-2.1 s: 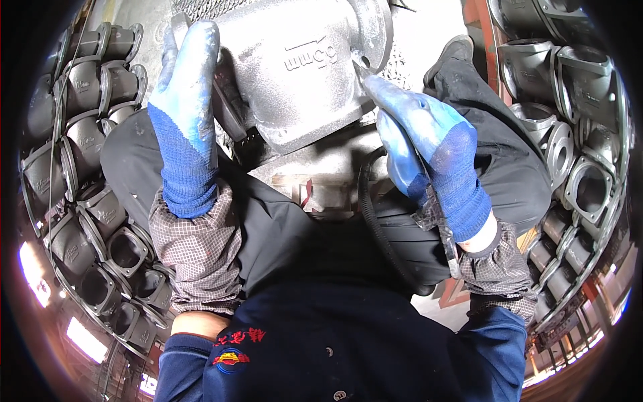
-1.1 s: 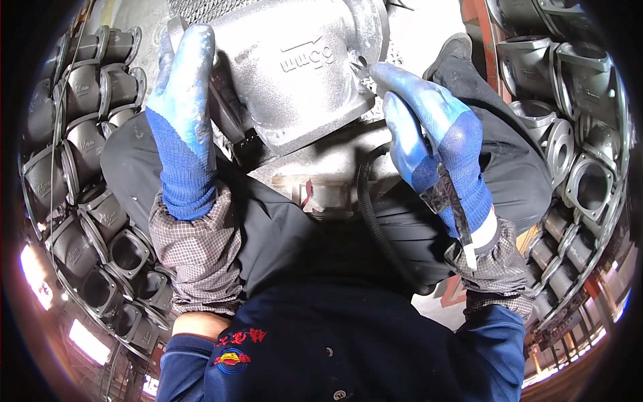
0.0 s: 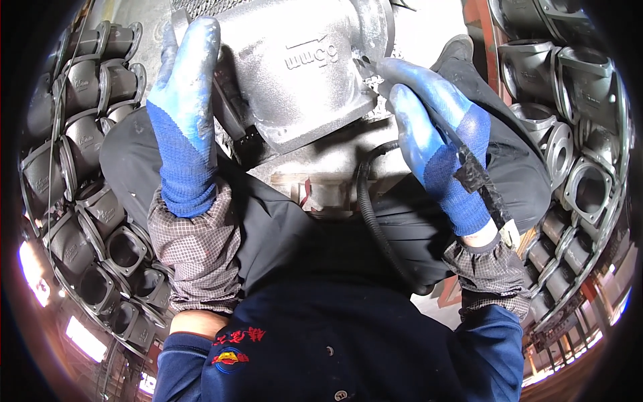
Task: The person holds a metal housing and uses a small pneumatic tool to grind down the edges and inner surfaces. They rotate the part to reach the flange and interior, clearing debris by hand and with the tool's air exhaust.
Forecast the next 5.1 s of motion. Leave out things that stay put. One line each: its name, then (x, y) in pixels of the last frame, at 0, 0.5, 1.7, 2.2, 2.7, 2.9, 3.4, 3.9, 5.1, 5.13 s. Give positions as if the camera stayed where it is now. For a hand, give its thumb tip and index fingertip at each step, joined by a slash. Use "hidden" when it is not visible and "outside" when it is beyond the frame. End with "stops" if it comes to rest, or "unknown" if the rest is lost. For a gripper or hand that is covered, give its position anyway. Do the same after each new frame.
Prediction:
silver flanged metal valve housing: (297, 63) (296, 63) (297, 64) (290, 63) (290, 64) (293, 63) (288, 64) (287, 65) (241, 30) (244, 29)
thin metal scraper tool with taped handle: (448, 133) (446, 154) (462, 165) (500, 141) (445, 142) (435, 148) (440, 137) (511, 140) (531, 112) (533, 111)
left hand: (209, 63)/(213, 17) (211, 65)/(211, 20) (202, 69)/(207, 26) (212, 61)/(211, 30) (210, 67)/(207, 28) (207, 66)/(206, 29) (208, 70)/(207, 29) (211, 65)/(208, 25) (378, 108)/(319, 103) (379, 104)/(319, 103)
right hand: (402, 93)/(396, 68) (403, 102)/(393, 67) (426, 106)/(407, 71) (457, 93)/(442, 58) (408, 100)/(389, 71) (404, 101)/(387, 70) (404, 92)/(386, 66) (455, 85)/(432, 48) (512, 58)/(491, 17) (515, 56)/(490, 15)

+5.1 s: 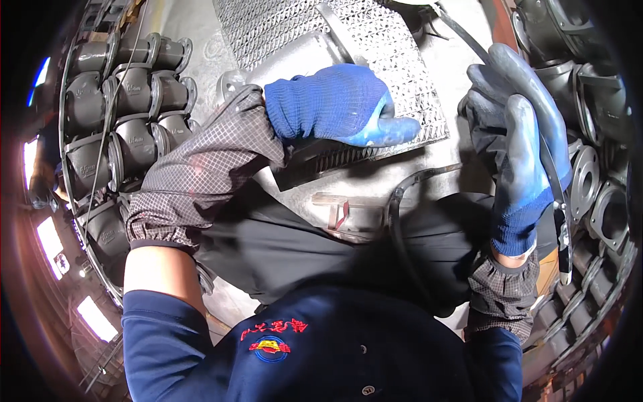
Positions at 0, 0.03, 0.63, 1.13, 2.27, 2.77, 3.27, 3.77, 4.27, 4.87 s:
silver flanged metal valve housing: (299, 62) (302, 61) (328, 115) (336, 107) (329, 84) (319, 98) (331, 95) (325, 85) (339, 86) (336, 86)
thin metal scraper tool with taped handle: (543, 141) (544, 140) (531, 118) (523, 102) (444, 53) (444, 45) (455, 63) (533, 115) (478, 46) (453, 24)
left hand: (416, 139)/(365, 132) (416, 136)/(365, 132) (382, 71)/(352, 66) (359, 66)/(360, 61) (244, 91)/(264, 81) (256, 101)/(251, 74) (262, 73)/(264, 61) (261, 55)/(266, 36) (281, 26)/(277, 29) (292, 43)/(297, 23)
right hand: (524, 92)/(508, 53) (525, 90)/(506, 51) (509, 67)/(489, 31) (493, 47)/(474, 15) (396, 15)/(387, 1) (405, 18)/(394, 7) (420, 26)/(410, 12) (498, 64)/(461, 51) (423, 56)/(417, 58) (417, 46)/(418, 51)

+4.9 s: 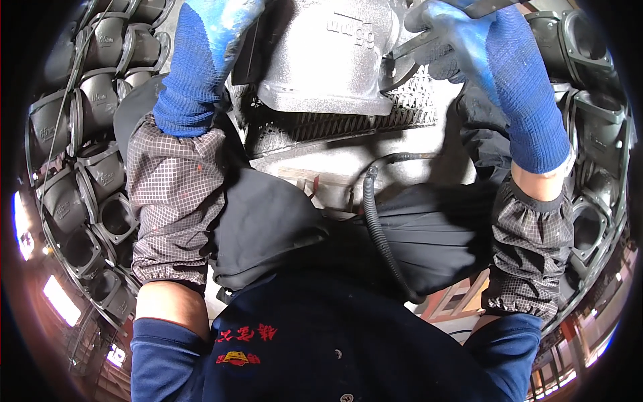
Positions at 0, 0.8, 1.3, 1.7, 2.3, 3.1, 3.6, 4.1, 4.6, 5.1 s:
silver flanged metal valve housing: (330, 45) (323, 43) (318, 41) (324, 40) (324, 43) (299, 43) (296, 43) (315, 43) (327, 49) (327, 45)
thin metal scraper tool with taped handle: (477, 10) (475, 13) (480, 19) (483, 24) (496, 34) (555, 72) (553, 74) (553, 84) (531, 88) (567, 143)
left hand: outside outside outside outside outside (227, 11)/outside (223, 16)/outside (225, 21)/outside (236, 18)/(235, 9) outside
right hand: (433, 20)/(431, 26) (427, 11)/(417, 25) (427, 22)/(415, 28) (426, 52)/(424, 43) (474, 27)/(441, 18) (541, 46)/(491, 23) (522, 34)/(477, 23) (518, 30)/(485, 14) (497, 39)/(480, 21) (562, 99)/(509, 56)

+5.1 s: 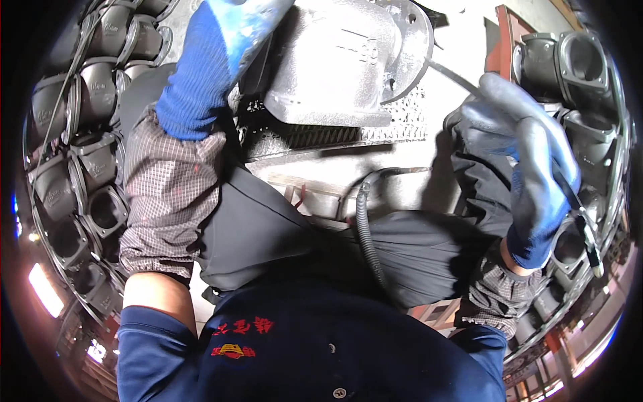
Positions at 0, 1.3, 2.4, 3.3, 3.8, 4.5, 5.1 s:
thin metal scraper tool with taped handle: (551, 161) (495, 177) (503, 174) (499, 166) (452, 184) (399, 200) (402, 194)
left hand: outside/(282, 2) outside outside outside outside (259, 2)/outside unknown
right hand: (547, 121)/(502, 80) (462, 120)/(454, 100) (458, 116)/(453, 94) (457, 114)/(448, 95) (417, 120)/(409, 100) (396, 141)/(389, 122) (397, 154)/(386, 120)

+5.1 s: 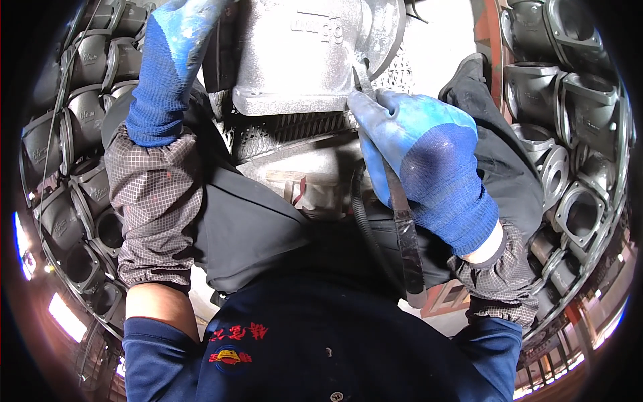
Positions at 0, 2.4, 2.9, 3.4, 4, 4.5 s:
thin metal scraper tool with taped handle: (391, 181) (402, 169) (454, 96) (478, 64) (472, 71) (478, 47)
right hand: (381, 138)/(363, 104) (374, 118)/(358, 91) (385, 79)/(376, 63) (406, 64)/(397, 54) (394, 67)/(384, 61) (406, 43)/(388, 44)

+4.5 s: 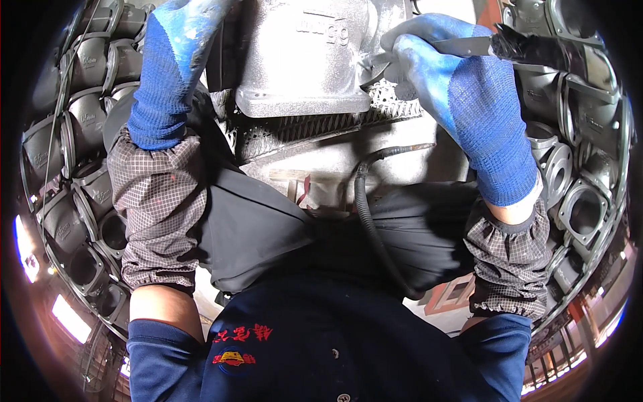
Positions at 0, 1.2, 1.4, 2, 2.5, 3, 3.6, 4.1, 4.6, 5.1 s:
silver flanged metal valve housing: (303, 46) (302, 46) (305, 46) (299, 47) (304, 46) (305, 47) (301, 49) (305, 44) (265, 27) (252, 8)
thin metal scraper tool with taped handle: (482, 45) (486, 43) (485, 46) (486, 34) (476, 20) (469, 21) (476, 11) (576, 62) (582, 58) (587, 88)
left hand: (216, 7)/outside (214, 4)/outside (217, 4)/outside (214, 6)/outside (217, 5)/outside (213, 7)/outside (207, 10)/outside (188, 14)/outside (206, 12)/(207, 15) (383, 70)/(338, 78)
right hand: (409, 41)/(391, 42) (403, 37)/(387, 41) (407, 39)/(392, 39) (411, 28)/(403, 30) (426, 31)/(433, 37) (450, 1)/(438, 30) outside/(441, 18) (540, 25)/(501, 8) (569, 42)/(548, 9) (578, 52)/(550, 12)

